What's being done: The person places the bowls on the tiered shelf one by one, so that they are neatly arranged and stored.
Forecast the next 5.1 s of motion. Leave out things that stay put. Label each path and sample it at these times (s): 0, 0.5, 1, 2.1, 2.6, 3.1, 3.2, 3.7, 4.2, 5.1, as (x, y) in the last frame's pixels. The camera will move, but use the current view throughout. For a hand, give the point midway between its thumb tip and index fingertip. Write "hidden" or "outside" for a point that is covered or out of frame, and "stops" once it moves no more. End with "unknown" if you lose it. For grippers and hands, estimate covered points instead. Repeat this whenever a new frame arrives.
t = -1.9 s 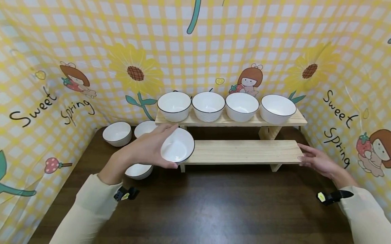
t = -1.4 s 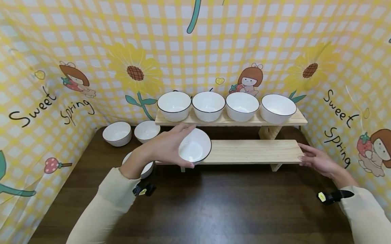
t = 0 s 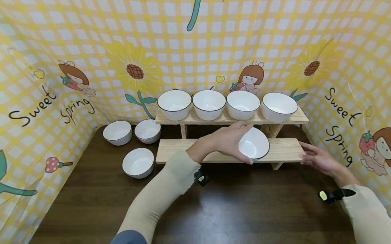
white bowl with dark rim: (254, 144) (270, 145) (279, 146) (282, 147) (284, 147) (284, 147) (283, 147) (280, 147) stops
left hand: (246, 141) (261, 142) (270, 144) (274, 144) (276, 144) (277, 144) (278, 145) (276, 147) (270, 157) unknown

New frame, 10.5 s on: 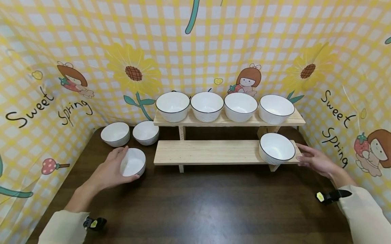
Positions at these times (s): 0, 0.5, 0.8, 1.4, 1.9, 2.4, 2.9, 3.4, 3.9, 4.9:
white bowl with dark rim: (131, 163) (131, 161) (133, 161) (138, 159) (145, 157) (155, 154) (166, 152) (180, 150) (192, 150) (218, 149)
left hand: (128, 160) (128, 158) (130, 157) (136, 155) (142, 153) (152, 152) (162, 150) (176, 148) (188, 147) (214, 147)

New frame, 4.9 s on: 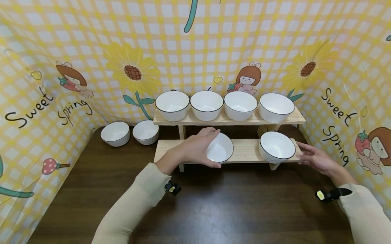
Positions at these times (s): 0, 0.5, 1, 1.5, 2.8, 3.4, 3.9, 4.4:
white bowl with dark rim: (218, 148) (231, 147) (239, 146) (242, 146) stops
left hand: (214, 146) (226, 143) (234, 143) (238, 144) (241, 143) (246, 146) (246, 152) (237, 160)

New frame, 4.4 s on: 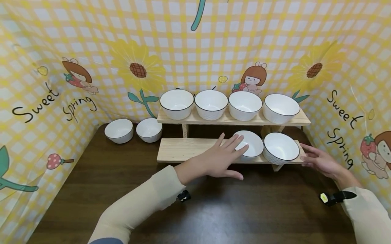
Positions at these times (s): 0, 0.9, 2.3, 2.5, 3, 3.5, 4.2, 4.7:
left hand: (240, 161) (207, 164) (152, 144) (146, 140) (132, 131) (122, 124) (115, 125) (116, 126)

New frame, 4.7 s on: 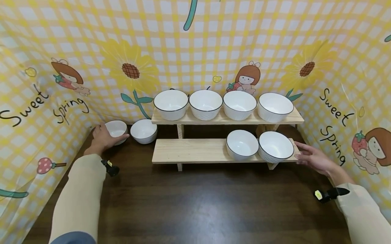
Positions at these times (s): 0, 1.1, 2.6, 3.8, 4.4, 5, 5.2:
white bowl with dark rim: (114, 133) (114, 135) (112, 142) (127, 150) (143, 150) (160, 149) (166, 149)
left hand: (110, 128) (109, 132) (107, 138) (123, 147) (139, 147) (156, 146) (161, 146)

